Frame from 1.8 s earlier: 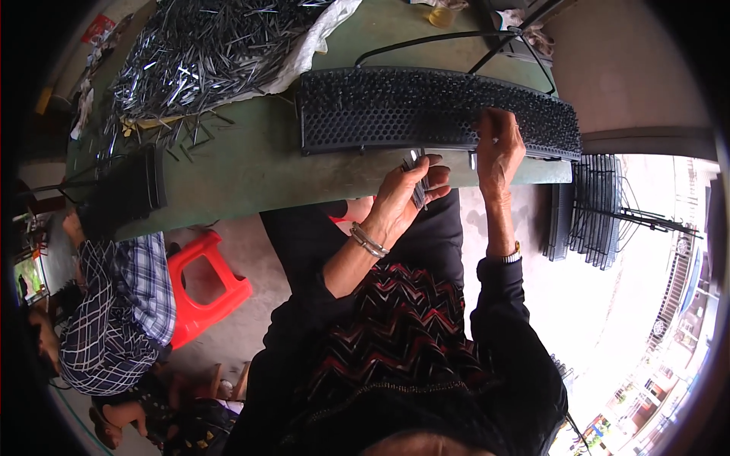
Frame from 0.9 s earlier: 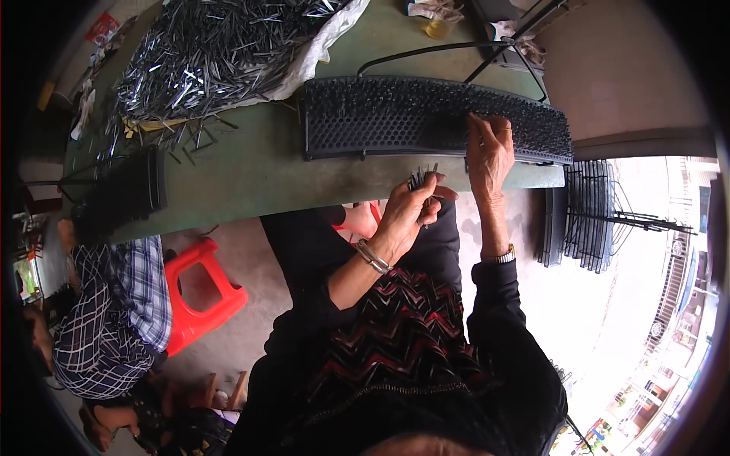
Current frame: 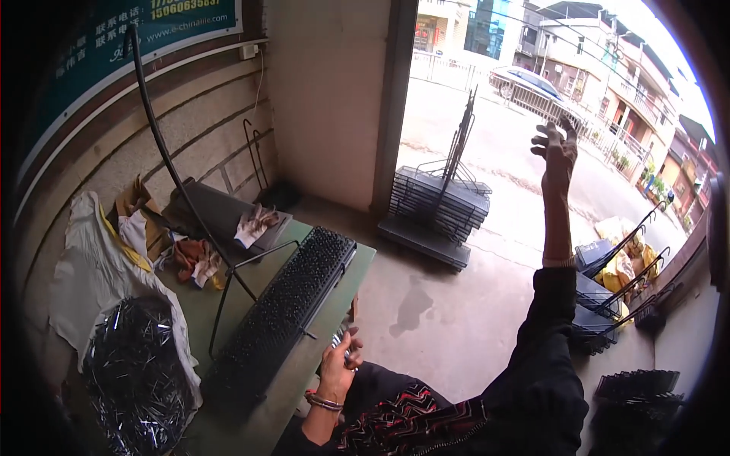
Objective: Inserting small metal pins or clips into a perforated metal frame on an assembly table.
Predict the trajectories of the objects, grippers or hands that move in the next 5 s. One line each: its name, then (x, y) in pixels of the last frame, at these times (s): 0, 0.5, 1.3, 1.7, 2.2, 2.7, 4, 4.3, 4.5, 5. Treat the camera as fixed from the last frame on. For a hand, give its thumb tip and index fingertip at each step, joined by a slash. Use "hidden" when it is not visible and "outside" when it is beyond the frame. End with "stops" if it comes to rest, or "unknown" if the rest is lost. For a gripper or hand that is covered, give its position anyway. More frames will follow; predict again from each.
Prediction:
small bunch of metal pins: (340, 340) (333, 353) (321, 377) (314, 380) (321, 385) (313, 385) stops
left hand: (345, 333)/(353, 331) (323, 334)/(332, 326) (328, 365)/(335, 366) (318, 366)/(325, 365) (312, 372)/(324, 367) (313, 374)/(326, 373) (311, 370)/(324, 369) stops
right hand: (547, 126)/(553, 117) (338, 340)/(326, 317) (327, 357)/(325, 356) (320, 344)/(320, 346) (300, 308)/(297, 306) (297, 315)/(295, 314) (311, 320)/(309, 319) (301, 306)/(299, 305) (298, 309)/(295, 308) (310, 349)/(309, 346)

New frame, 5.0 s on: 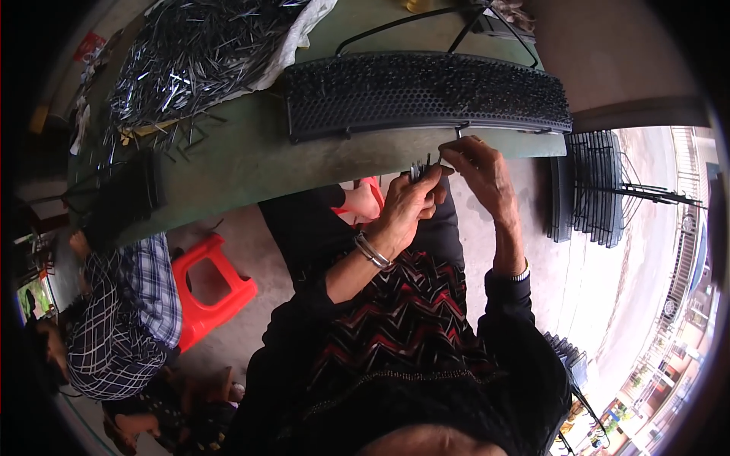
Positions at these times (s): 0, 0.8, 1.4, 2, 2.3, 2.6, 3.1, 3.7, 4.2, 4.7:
small bunch of metal pins: (420, 171) (422, 174) (404, 160) (401, 141) (401, 145) (407, 148) (407, 151) (407, 152) (410, 157) (414, 162)
left hand: (438, 166)/(449, 175) (444, 169)/(456, 174) (423, 152)/(435, 162) (410, 135)/(421, 138) (414, 142)/(425, 144) (417, 146)/(428, 148) (418, 146)/(430, 149) (419, 149)/(429, 151) (425, 151)/(436, 162) (428, 159)/(440, 167)
right hand: (457, 147)/(458, 144) (481, 111)/(483, 107) (475, 116)/(475, 116) (460, 84)/(461, 82) (462, 83)/(464, 80) (457, 85)/(459, 83) (452, 82)/(458, 82) (434, 124)/(435, 122) (435, 149)/(433, 148) (435, 151)/(435, 151)

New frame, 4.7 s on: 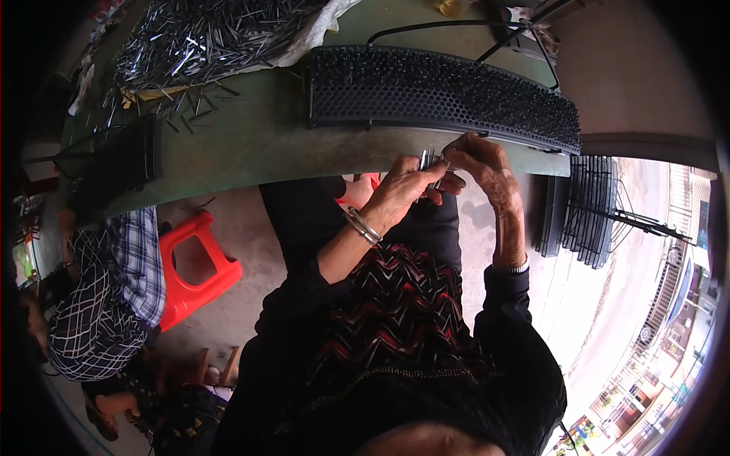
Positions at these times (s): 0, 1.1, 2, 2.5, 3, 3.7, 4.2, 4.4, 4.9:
left hand: (446, 162)/(454, 172) (433, 159)/(447, 167) (430, 154)/(442, 171) (440, 161)/(450, 177) (443, 164)/(454, 182) (448, 167)/(462, 181) (442, 173)/(446, 183) (439, 173)/(440, 179) (436, 164)/(452, 177)
right hand: (453, 156)/(452, 155) (490, 105)/(492, 102) (479, 107)/(480, 102) (475, 121)/(479, 111) (501, 132)/(500, 131) (475, 127)/(478, 123) (490, 113)/(492, 112) (484, 96)/(487, 93) (481, 91)/(483, 89)

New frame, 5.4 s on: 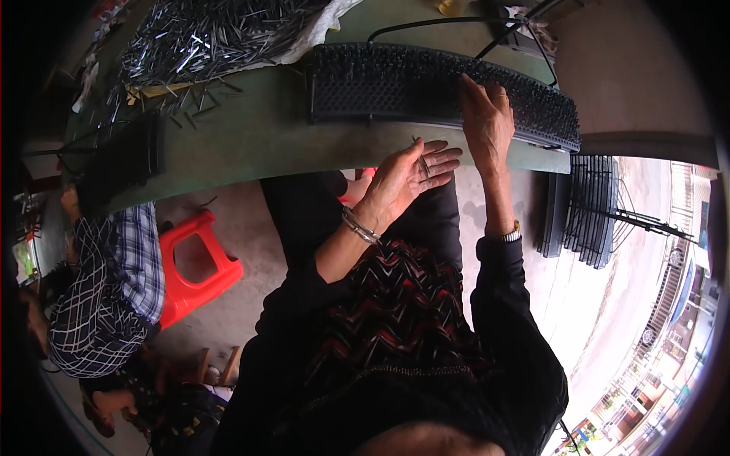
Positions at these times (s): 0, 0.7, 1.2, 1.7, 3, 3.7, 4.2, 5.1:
small bunch of metal pins: (422, 163) (432, 150) (448, 146) hidden hidden hidden hidden hidden
left hand: (420, 137)/(447, 146) (421, 132)/(445, 144) (439, 154)/(446, 157) (434, 157)/(441, 163) (436, 174)/(446, 180) (447, 152)/(454, 162) (423, 168)/(434, 172) (333, 132)/(355, 133)
right hand: (472, 94)/(470, 83) (450, 144)/(446, 144) (465, 136)/(460, 136) (493, 106)/(489, 103) (476, 146)/(483, 146) (480, 179)/(479, 175) (492, 104)/(493, 102) (460, 94)/(460, 89)

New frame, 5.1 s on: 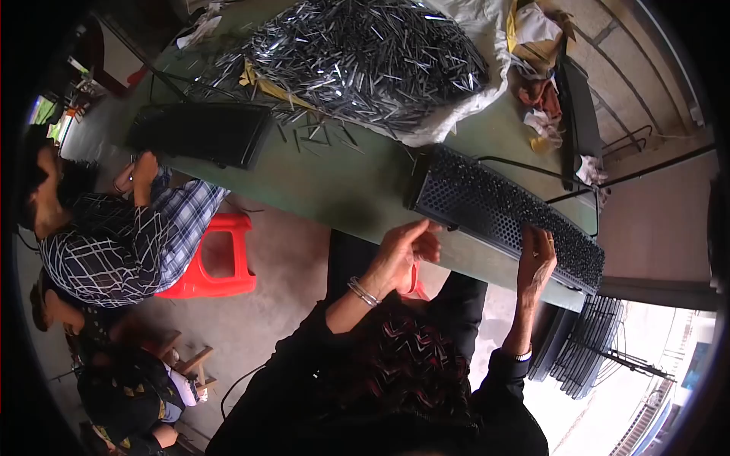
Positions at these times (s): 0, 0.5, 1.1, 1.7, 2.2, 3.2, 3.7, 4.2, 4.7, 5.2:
large handful of metal pins: hidden hidden hidden hidden (401, 80) (411, 80) (413, 82) (414, 92) (415, 91) (397, 107)
left hand: (423, 225)/(437, 232) (376, 113)/(384, 114) (388, 93)/(388, 93) (384, 86)/(388, 89) (382, 87)/(388, 89) (401, 62)/(410, 75) (407, 63)/(415, 80) (412, 79)/(415, 86) (415, 81)/(420, 83) (395, 124)/(389, 118)
right hand: (522, 230)/(523, 225) (443, 97)/(457, 98) (462, 82)/(469, 81) (386, 85)/(410, 88) (389, 91)/(412, 81) (409, 81)/(424, 76) (412, 95)/(416, 89) (412, 106)/(411, 91) (395, 87)/(422, 73) (377, 106)/(391, 104)

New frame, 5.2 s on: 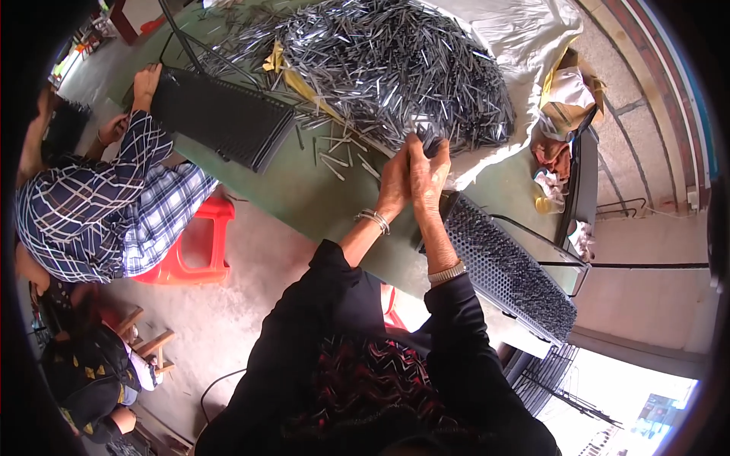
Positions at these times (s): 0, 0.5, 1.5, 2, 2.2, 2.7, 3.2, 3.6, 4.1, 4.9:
large handful of metal pins: (429, 141) (421, 168) (406, 188) (409, 200) (409, 192) (408, 194) (397, 181) (396, 172) (374, 156) (341, 166)
left hand: (421, 158)/(416, 149) (418, 181)/(413, 171) (419, 189)/(411, 172) (421, 201)/(413, 183) (423, 196)/(416, 179) (418, 198)/(412, 184) (390, 155)/(388, 156) (402, 146)/(399, 149) (383, 133)/(383, 141) (357, 149)/(355, 156)
right hand: (411, 137)/(423, 137) (409, 163)/(412, 160) (421, 171)/(402, 172) (428, 182)/(403, 179) (430, 172)/(402, 172) (428, 178)/(405, 168) (425, 173)/(400, 170) (418, 177)/(405, 172) (411, 188)/(406, 192) (372, 208)/(400, 204)

